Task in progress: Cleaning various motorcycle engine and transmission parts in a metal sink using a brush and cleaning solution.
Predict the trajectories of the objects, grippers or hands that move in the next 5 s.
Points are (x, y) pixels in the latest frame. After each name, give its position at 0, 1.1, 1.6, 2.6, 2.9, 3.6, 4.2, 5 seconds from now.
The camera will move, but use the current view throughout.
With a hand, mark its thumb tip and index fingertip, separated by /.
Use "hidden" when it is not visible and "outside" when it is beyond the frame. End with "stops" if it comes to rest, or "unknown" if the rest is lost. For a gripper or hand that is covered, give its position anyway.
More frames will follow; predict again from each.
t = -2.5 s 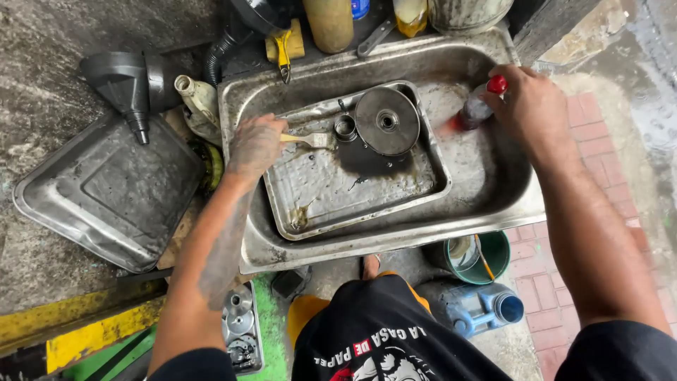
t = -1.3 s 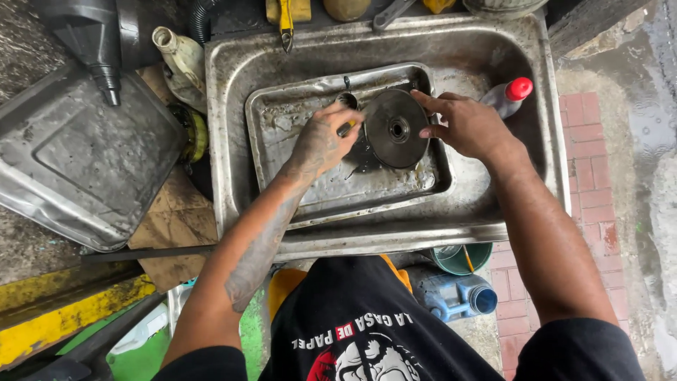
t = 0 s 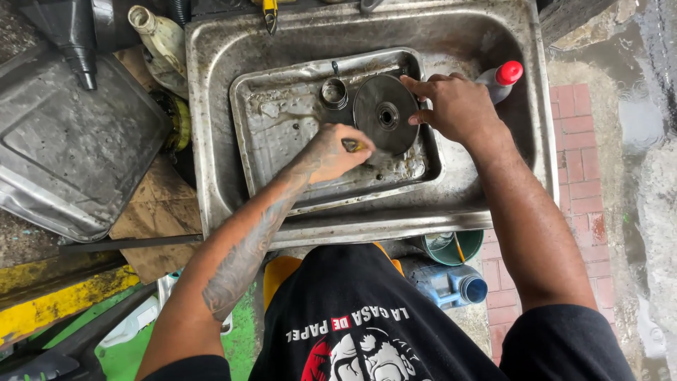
yellow-handled paintbrush: (362, 147) (355, 113) (346, 117) (356, 110) (377, 128) (383, 124) (339, 120) (366, 125)
left hand: (368, 161)/(374, 157) (362, 121)/(366, 112) (351, 123)/(354, 113) (364, 117)/(368, 107) (387, 132)/(392, 125) (391, 132)/(396, 119) (344, 128)/(352, 121) (375, 133)/(381, 126)
right hand: (412, 119)/(405, 84) (428, 130)/(403, 79) (427, 127)/(400, 72) (426, 126)/(398, 72) (425, 125)/(397, 71) (428, 123)/(397, 69) (400, 95)/(391, 80) (415, 132)/(397, 76)

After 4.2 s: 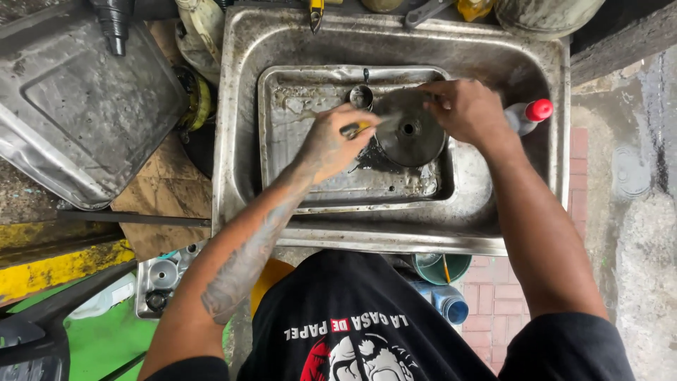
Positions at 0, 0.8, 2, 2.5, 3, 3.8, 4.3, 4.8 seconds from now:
yellow-handled paintbrush: (365, 125) (392, 134) (372, 118) (387, 149) (389, 158) (355, 114) (375, 106) (382, 133)
left hand: (369, 134)/(378, 128) (399, 143)/(406, 138) (378, 125)/(383, 117) (392, 156)/(400, 150) (393, 166)/(400, 163) (359, 122)/(366, 116) (382, 117)/(390, 110) (389, 142)/(396, 134)
right hand: (426, 110)/(419, 94) (437, 149)/(427, 91) (439, 142)/(420, 90) (440, 141)/(423, 86) (440, 141)/(424, 87) (436, 106)/(426, 87) (435, 143)/(435, 97) (433, 145)/(432, 101)

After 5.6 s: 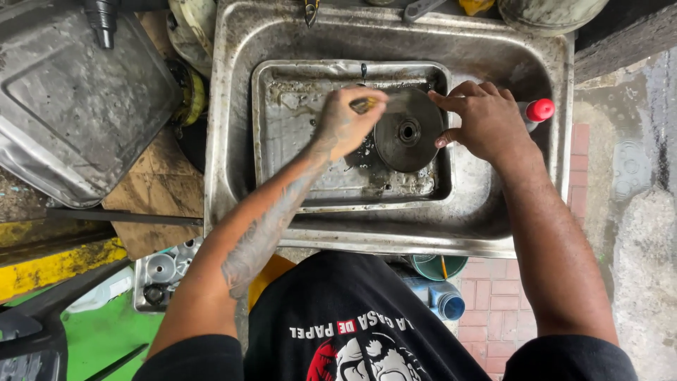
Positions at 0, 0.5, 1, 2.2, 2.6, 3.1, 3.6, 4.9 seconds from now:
yellow-handled paintbrush: (372, 103) (373, 129) (255, 73) (246, 76) stops
clear plastic bottle with red cap: (527, 114) (527, 114) (510, 129) (360, 97) (365, 99) (359, 96) (359, 102) (353, 152)
left hand: (383, 112)/(391, 106) (379, 139)/(387, 131) (243, 53)/(217, 18) (337, 104)/(350, 71) (339, 109)/(354, 75) (330, 110)/(351, 72) (344, 113)/(345, 78) (335, 155)/(345, 134)
right hand: (432, 145)/(431, 99) (433, 145)/(432, 98) (534, 134)/(532, 102) (400, 121)/(395, 109) (418, 108)/(402, 92) (443, 134)/(438, 105) (442, 136)/(439, 98) (446, 137)/(444, 100)

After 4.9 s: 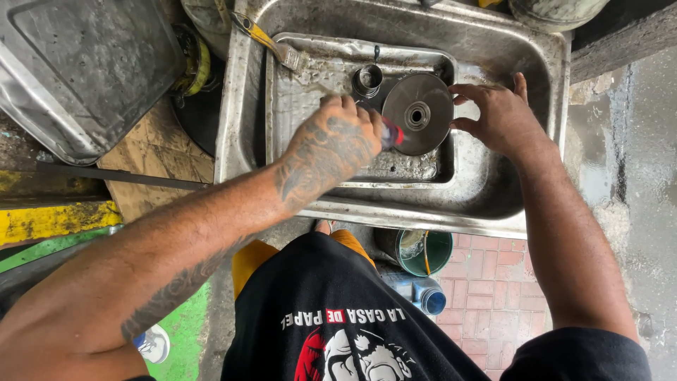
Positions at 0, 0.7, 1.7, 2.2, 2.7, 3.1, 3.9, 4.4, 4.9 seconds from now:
clear plastic bottle with red cap: (370, 127) (346, 104) (383, 73) (360, 82) (392, 80) (388, 77) (349, 83) (358, 90) (394, 112)
round metal pulley disc with shaft: (417, 114) (417, 115) (415, 114) (415, 109) (416, 111) (407, 109) (406, 105) (413, 105) (418, 101)
left hand: (350, 131)/(363, 110) (325, 105)/(330, 88) (363, 79)/(375, 49) (328, 95)/(352, 55) (371, 84)/(387, 68) (369, 77)/(384, 64) (329, 89)/(341, 69) (338, 104)/(348, 82) (378, 117)/(392, 99)
right hand: (452, 125)/(451, 89) (453, 126)/(451, 91) (441, 111)/(433, 97) (447, 127)/(433, 128) (432, 96)/(426, 84) (423, 97)/(414, 95) (420, 81)/(414, 71) (429, 81)/(420, 73) (441, 89)/(438, 62)

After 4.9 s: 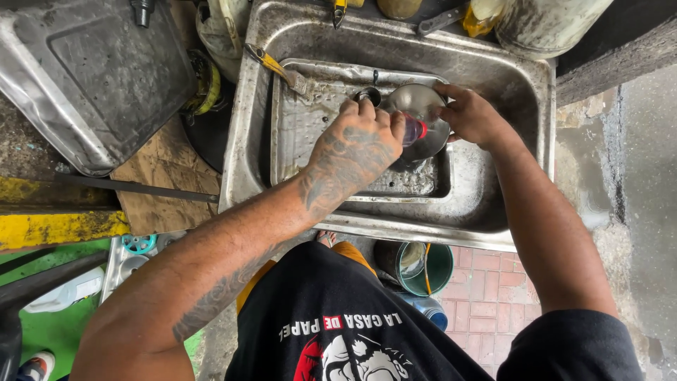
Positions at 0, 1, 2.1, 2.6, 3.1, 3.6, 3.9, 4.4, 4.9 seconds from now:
yellow-handled paintbrush: (280, 70) (280, 70) (289, 81) (371, 128) (376, 136) (381, 135) (375, 132) (382, 123) (374, 128)
clear plastic bottle with red cap: (394, 129) (344, 85) (490, 110) stops
round metal pulley disc with shaft: (417, 121) (413, 131) (414, 114) (421, 147) (422, 147) (422, 139) (421, 140) (416, 145) (415, 142)
left hand: (379, 134)/(392, 117) (344, 126)/(335, 90) (262, 84)/(267, 75) (362, 137)/(379, 128) (379, 145)/(378, 149) (396, 141)/(400, 140) (389, 139)/(391, 138) (396, 129)/(399, 132) (389, 133)/(392, 134)
right hand: (438, 110)/(434, 85) (407, 153)/(410, 127) (437, 163)/(432, 128) (409, 184)/(419, 163) (412, 193)/(413, 110) (407, 168)/(423, 102) (404, 168)/(421, 103) (413, 188)/(401, 122) (406, 180)/(410, 107)

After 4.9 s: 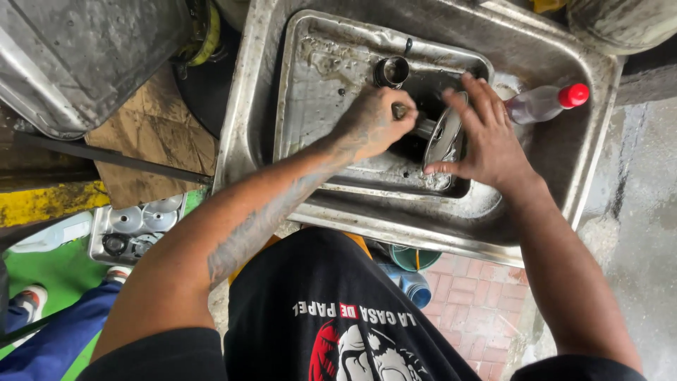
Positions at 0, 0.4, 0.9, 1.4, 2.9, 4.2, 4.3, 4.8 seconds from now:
yellow-handled paintbrush: (400, 111) (391, 102) (391, 100) (380, 102) (400, 109) (405, 127) (387, 109) (382, 105)
left hand: (415, 117)/(417, 118) (406, 108)/(406, 109) (406, 105)/(405, 105) (390, 107)/(390, 110) (411, 121)/(413, 120) (415, 134)/(419, 134) (399, 111)/(400, 113) (390, 106)/(391, 111)
right hand: (424, 175)/(445, 90) (417, 170)/(451, 76) (428, 183)/(434, 103) (422, 182)/(442, 86) (423, 189)/(442, 94) (430, 175)/(440, 88) (430, 175)/(439, 91) (428, 166)/(442, 80)

